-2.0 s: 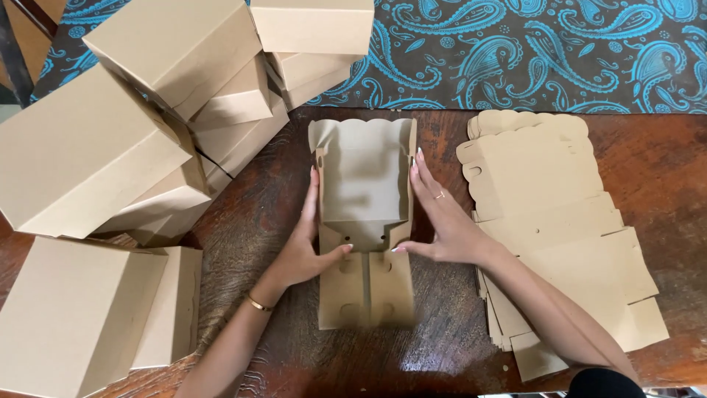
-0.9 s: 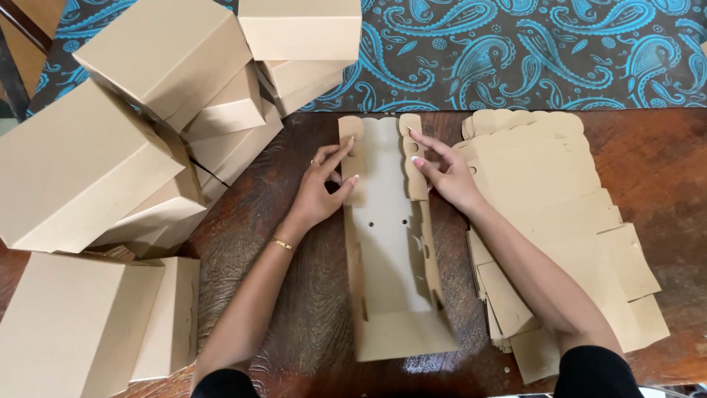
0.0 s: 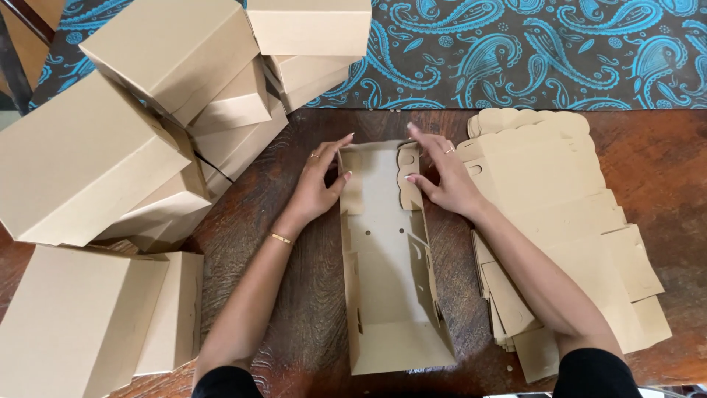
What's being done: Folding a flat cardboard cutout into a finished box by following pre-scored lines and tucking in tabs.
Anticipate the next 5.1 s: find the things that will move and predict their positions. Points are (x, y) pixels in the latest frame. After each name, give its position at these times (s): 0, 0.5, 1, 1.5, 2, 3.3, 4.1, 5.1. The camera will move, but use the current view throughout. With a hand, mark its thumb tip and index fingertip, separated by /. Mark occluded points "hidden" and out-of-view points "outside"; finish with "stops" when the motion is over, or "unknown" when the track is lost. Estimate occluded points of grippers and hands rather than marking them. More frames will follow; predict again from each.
scalloped cardboard box cutout: (388, 245) (391, 263) (384, 242) (390, 241) (390, 242) (397, 251) (388, 244) (387, 246)
left hand: (347, 177)/(352, 131) (352, 176)/(355, 146) (340, 171)/(347, 136) (341, 174)/(337, 129) (345, 176)/(350, 134) (349, 169)/(348, 169) (354, 174)/(338, 138) (358, 178)/(363, 159)
right hand: (407, 174)/(413, 122) (415, 163)/(412, 148) (409, 170)/(408, 139) (403, 177)/(407, 135) (400, 179)/(395, 138) (399, 184)/(403, 159) (400, 181)/(410, 143) (403, 181)/(388, 159)

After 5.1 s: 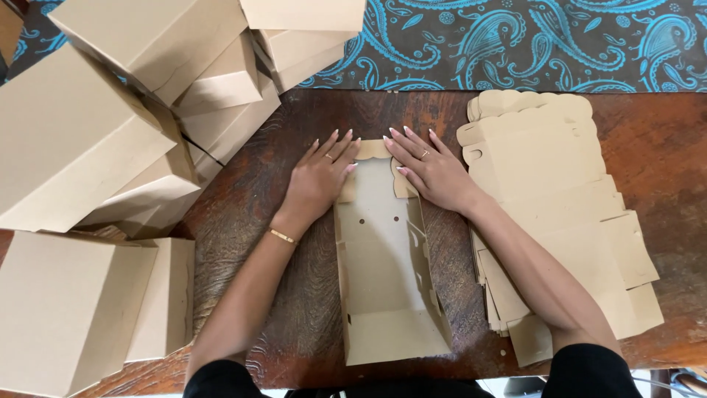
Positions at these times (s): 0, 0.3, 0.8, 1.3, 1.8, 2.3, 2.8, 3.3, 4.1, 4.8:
scalloped cardboard box cutout: (383, 234) (383, 236) (397, 252) (378, 215) (394, 174) (388, 175) (383, 176) (390, 193) (389, 202) (388, 204)
left hand: (354, 164)/(359, 145) (344, 156)/(342, 124) (355, 164)/(340, 156) (301, 123)/(302, 120) (359, 161)/(357, 150) (343, 153)/(346, 141) (337, 147)/(349, 146) (344, 151)/(350, 141) (346, 166)/(338, 150) (346, 165)/(354, 145)
right hand: (400, 168)/(385, 145) (402, 161)/(403, 124) (403, 167)/(417, 162) (409, 168)/(405, 166) (434, 136)/(430, 140) (424, 148)/(425, 133) (432, 140)/(423, 132) (424, 147)/(425, 136) (416, 159)/(423, 142) (410, 173)/(408, 147)

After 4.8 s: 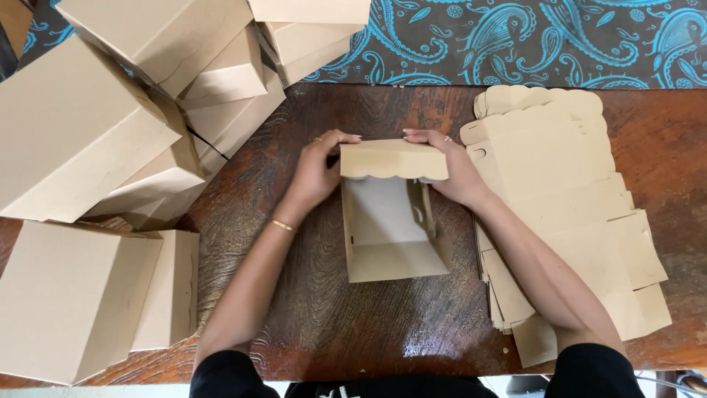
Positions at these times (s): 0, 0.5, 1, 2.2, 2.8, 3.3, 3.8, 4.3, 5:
scalloped cardboard box cutout: (391, 199) (381, 200) (388, 200) (387, 193) (405, 210) (402, 213) (398, 215) (395, 206) (406, 194)
left hand: (350, 160)/(358, 139) (343, 145)/(343, 141) (344, 139)/(338, 113) (401, 72)/(400, 33) (417, 96)/(430, 77) (425, 111)/(440, 91) (428, 113)/(437, 95) (419, 103)/(427, 78) (429, 107)/(430, 66)
right hand: (413, 169)/(412, 142) (419, 151)/(417, 143) (430, 142)/(433, 109) (428, 97)/(419, 83) (448, 98)/(452, 107) (451, 91)/(454, 105) (445, 92)/(447, 109) (440, 94)/(443, 87) (455, 82)/(451, 67)

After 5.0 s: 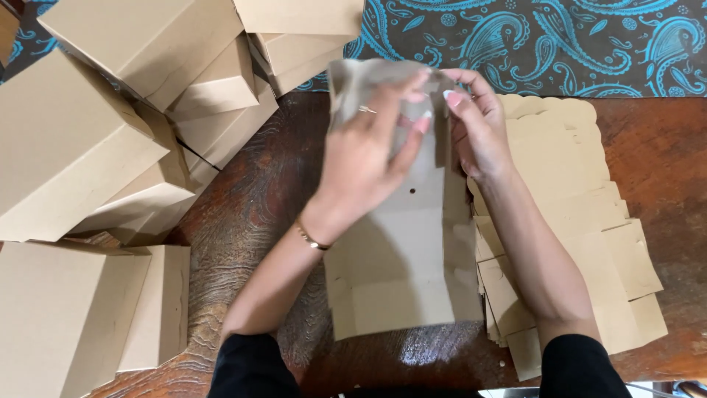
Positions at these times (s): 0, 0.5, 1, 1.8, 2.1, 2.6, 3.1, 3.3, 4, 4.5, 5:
scalloped cardboard box cutout: (400, 205) (421, 192) (437, 211) (433, 217) (435, 224) (431, 235) (424, 239) (424, 242) (425, 241) (424, 240) (428, 248)
left hand: (422, 120)/(422, 78) (393, 106)/(373, 45) (400, 149)/(430, 96) (412, 116)/(388, 133) (421, 125)/(390, 148) (436, 137)/(412, 157) (463, 165)/(419, 167) (472, 174)/(426, 176) (460, 160)/(418, 168) (457, 159)/(428, 171) (475, 184)/(437, 179)
right hand: (448, 92)/(444, 77) (499, 75)/(484, 69) (465, 110)/(455, 133) (448, 117)/(447, 129) (449, 134)/(439, 152) (457, 137)/(439, 153) (469, 160)/(449, 159) (481, 165)/(460, 145) (475, 156)/(462, 169) (479, 157)/(458, 164) (490, 165)/(477, 172)

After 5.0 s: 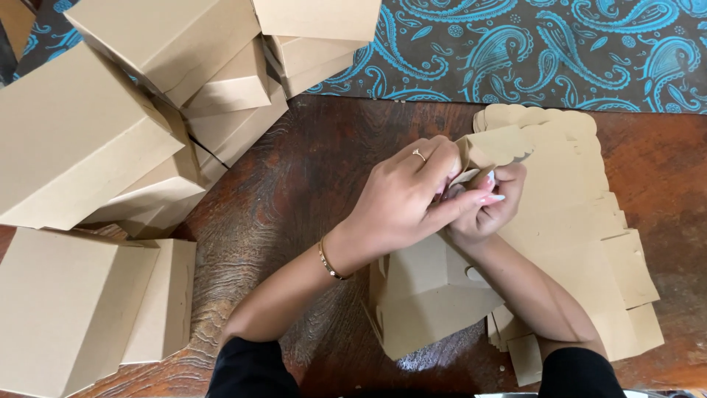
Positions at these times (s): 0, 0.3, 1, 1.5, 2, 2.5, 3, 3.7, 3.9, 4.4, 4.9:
scalloped cardboard box cutout: (436, 249) (437, 243) (426, 238) (423, 226) (408, 210) (384, 167) (390, 165) (422, 194) (424, 189) (419, 168) (421, 133)
left hand: (488, 185)/(450, 179) (468, 174)/(453, 175) (473, 173)/(443, 101) (445, 143)/(452, 115) (361, 131)/(371, 52) (286, 91)/(300, 26) (308, 87)/(248, 21) (411, 187)/(398, 144) (406, 182)/(384, 179) (405, 144)/(390, 103) (382, 107)/(386, 98)
right hand: (497, 171)/(484, 177) (496, 164)/(486, 168) (449, 159)/(451, 160) (442, 146)/(444, 148) (500, 115)/(487, 118) (442, 160)/(449, 103) (463, 154)/(447, 151) (466, 166)/(447, 144) (455, 198)/(447, 147) (439, 189)/(451, 114) (438, 169)/(469, 141)

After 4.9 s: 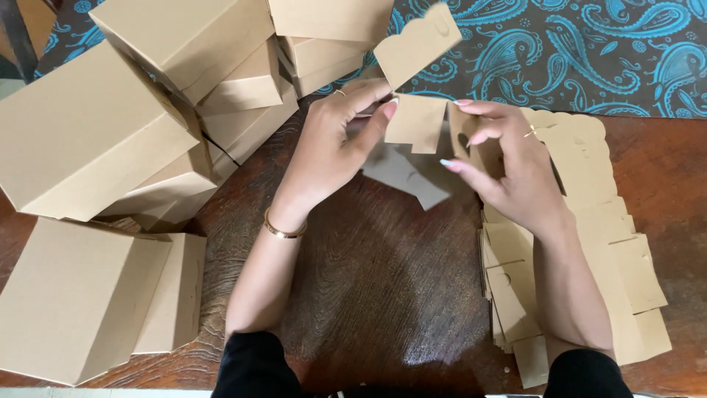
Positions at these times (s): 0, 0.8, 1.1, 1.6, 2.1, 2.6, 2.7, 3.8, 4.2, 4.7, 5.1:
scalloped cardboard box cutout: (431, 133) (437, 121) (433, 115) (427, 119) (412, 130) (400, 129) (401, 129) (417, 95) (461, 93) (426, 96) (466, 120)
left hand: (394, 106)/(398, 97) (450, 145)/(455, 118) (448, 147)/(450, 111) (453, 153)/(451, 107) (459, 158)/(465, 105) (453, 161)/(467, 103) (453, 161)/(467, 104) (432, 156)/(488, 114) (350, 94)/(332, 12) (376, 95)/(378, 89) (421, 130)/(404, 126)
right hand: (447, 169)/(478, 141) (497, 123)/(497, 134) (491, 127)/(493, 133) (488, 132)/(490, 140) (483, 132)/(485, 150) (501, 136)/(486, 137) (499, 137)/(487, 148) (480, 125)/(496, 137) (555, 103)/(554, 101) (551, 82)/(558, 84) (488, 117)/(486, 137)

